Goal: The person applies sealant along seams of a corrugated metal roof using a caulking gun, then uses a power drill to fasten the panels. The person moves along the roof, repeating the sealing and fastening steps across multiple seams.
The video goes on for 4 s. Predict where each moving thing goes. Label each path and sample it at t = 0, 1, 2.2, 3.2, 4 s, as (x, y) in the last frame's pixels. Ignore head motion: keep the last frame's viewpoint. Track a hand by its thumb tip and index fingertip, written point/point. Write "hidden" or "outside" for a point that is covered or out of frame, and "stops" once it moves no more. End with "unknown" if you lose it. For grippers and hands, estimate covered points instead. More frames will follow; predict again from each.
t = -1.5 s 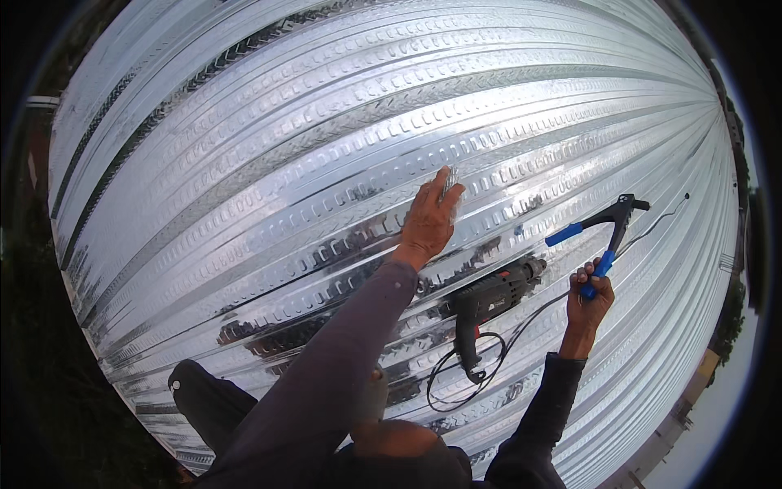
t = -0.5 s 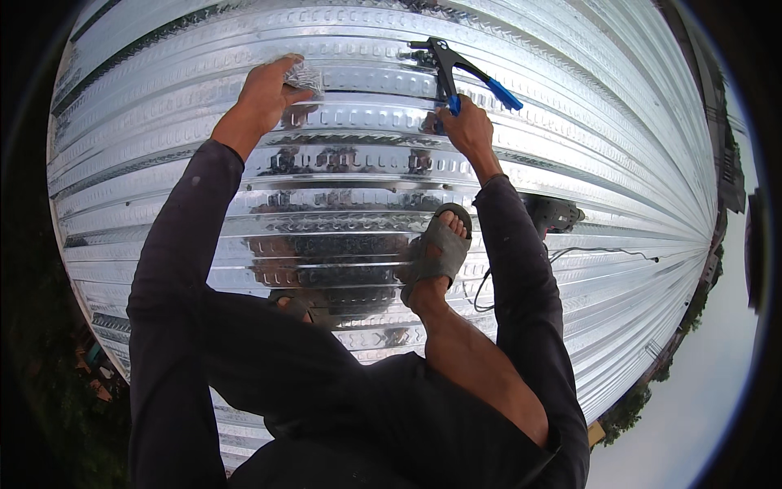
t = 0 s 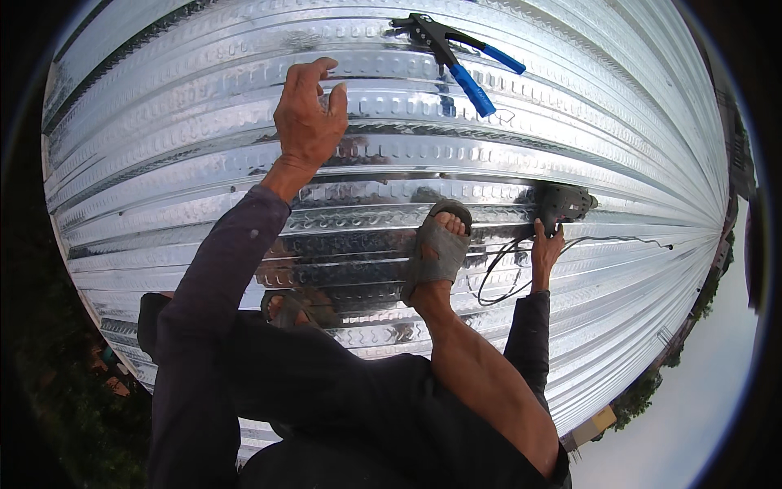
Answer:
black corded power drill: (562, 203) (555, 196) (528, 242) (489, 245) (491, 228)
clear plastic bag of rivets: (276, 56) (285, 36) stops
left hand: (338, 101)/(332, 80) (365, 205)/(368, 191) (506, 195)/(518, 221) (473, 202)/(479, 211) (473, 185)/(485, 205)
right hand: (535, 220)/(556, 221) (528, 215)/(551, 213) (545, 304)/(562, 266) (521, 311)/(528, 269) (527, 296)/(528, 256)

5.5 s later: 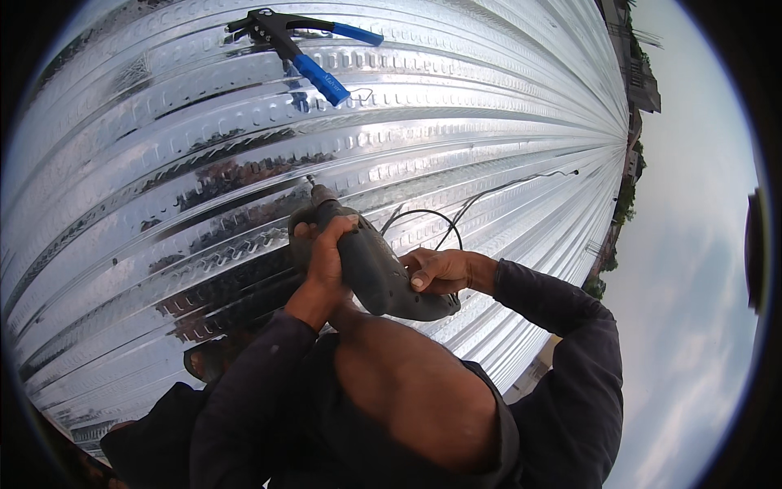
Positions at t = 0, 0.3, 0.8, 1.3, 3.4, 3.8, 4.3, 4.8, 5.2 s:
black corded power drill: (367, 263) (369, 262) (367, 257) (366, 259) (428, 66) (418, 61) (439, 49) stops
clear plastic bag of rivets: (129, 75) (129, 75) hidden hidden (143, 77) (114, 87) (202, 130) (210, 199) (200, 195)
small silver rivet: hidden hidden hidden hidden hidden hidden hidden (242, 126) (268, 122)
left hand: (350, 219)/(360, 224) (351, 218)/(363, 223) (358, 212)/(365, 216) (359, 212)/(365, 215) (140, 91)/(133, 64) (104, 65)/(114, 62) (171, 118)/(191, 108) (191, 184)/(199, 179) (198, 179)/(183, 174)
right hand: (414, 286)/(380, 284) (416, 285)/(386, 276) (411, 311)/(424, 285) (412, 313)/(423, 295) (413, 125)/(435, 96) (397, 125)/(431, 89) (361, 143)/(370, 117) (263, 148)/(267, 128) (270, 129)/(273, 119)

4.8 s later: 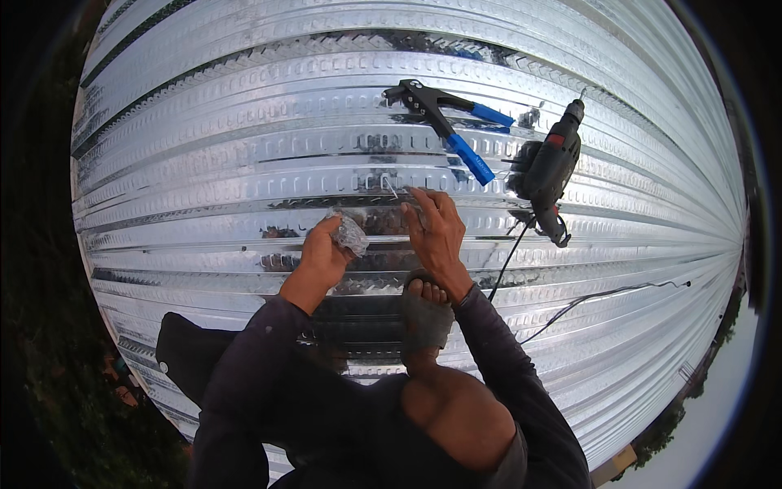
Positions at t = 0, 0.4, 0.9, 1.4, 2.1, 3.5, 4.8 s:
hand rivet gun with blue handles: (429, 103) (429, 103) (429, 103) (429, 103) (429, 103) (452, 100) (451, 287)
small silver rivet: (390, 186) (413, 187) (440, 257) (442, 251) (441, 247) hidden hidden
left hand: (336, 216)/(344, 214) (343, 215)/(330, 204) (366, 238)/(333, 219) (360, 239)/(330, 222) (357, 240)/(327, 224) (368, 130)/(379, 116) (443, 246)/(446, 261)
right hand: (404, 209)/(410, 193) (414, 193)/(418, 185) (447, 261)/(449, 254) (447, 258)/(448, 252) (454, 263)/(444, 254) (467, 153)/(471, 105) (458, 279)/(459, 282)

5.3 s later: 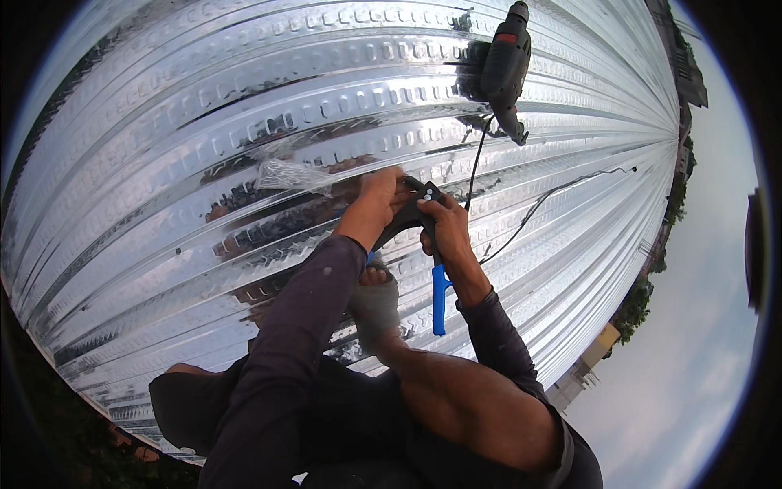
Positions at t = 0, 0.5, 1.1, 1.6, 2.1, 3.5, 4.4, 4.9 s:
hand rivet gun with blue handles: (419, 208) (411, 205) (403, 209) (415, 203) (415, 207) (456, 217) (421, 220) (418, 214)
left hand: (401, 167)/(406, 174) (393, 171)/(393, 185) (374, 214)/(356, 227) (405, 173)/(405, 176) (403, 179)/(399, 177) (429, 292)/(417, 261) (402, 172)/(404, 185) (400, 171)/(405, 178)
right hand: (423, 201)/(421, 199) (409, 195)/(411, 194) (408, 190)/(412, 200) (406, 196)/(408, 200) (409, 204)/(414, 206) (439, 219)/(436, 206) (428, 225)/(424, 241) (425, 219)/(421, 233)

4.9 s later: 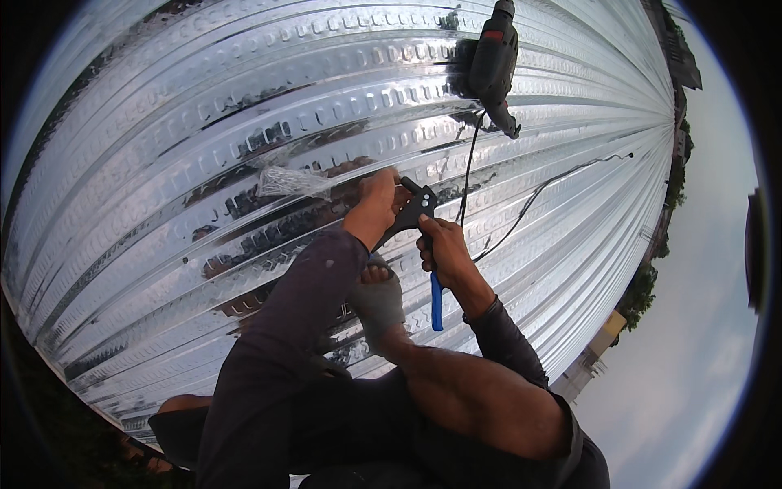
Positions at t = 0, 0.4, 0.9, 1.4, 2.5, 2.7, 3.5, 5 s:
hand rivet gun with blue handles: (414, 211) (411, 211) (408, 205) (399, 202) (396, 205) (406, 211) (240, 165) (307, 194)
left hand: (395, 171)/(400, 178) (395, 171)/(398, 174) (394, 168)/(396, 171) (391, 167)/(395, 170) (397, 179)/(406, 186) (404, 191)/(412, 207) (222, 192)/(281, 222) (310, 266)/(293, 264)
right hand: (421, 216)/(419, 230) (418, 216)/(415, 229) (407, 210)/(407, 231) (399, 206)/(400, 229) (394, 197)/(392, 216) (402, 211)/(397, 226) (296, 245)/(308, 247) (288, 221)/(288, 209)

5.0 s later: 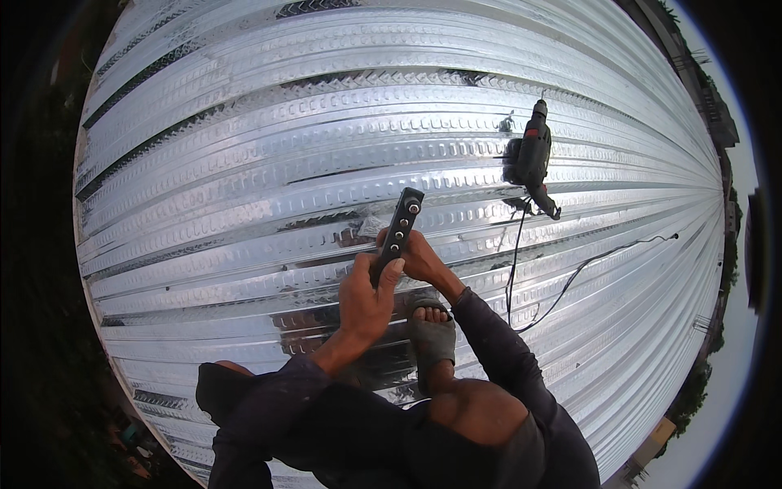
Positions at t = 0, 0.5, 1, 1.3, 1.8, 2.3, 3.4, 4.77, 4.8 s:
hand rivet gun with blue handles: (401, 229) (384, 223) (348, 211) (356, 210) (396, 160) (349, 196) (355, 206) (472, 264) (471, 264)
left hand: (398, 262)/(383, 268) (387, 259)/(371, 264) (348, 247)/(341, 260) (347, 253)/(337, 260) (232, 193)/(268, 188) (337, 232)/(348, 254) (333, 233)/(351, 255) (462, 245)/(465, 248) (462, 244)/(466, 248)
right hand: (380, 252)/(382, 245) (367, 250)/(367, 241) (376, 255)/(372, 241) (397, 212)/(384, 209) (379, 213)/(386, 210) (388, 228)/(384, 245) (418, 218)/(409, 220) (469, 260)/(471, 269) (469, 260)/(470, 268)

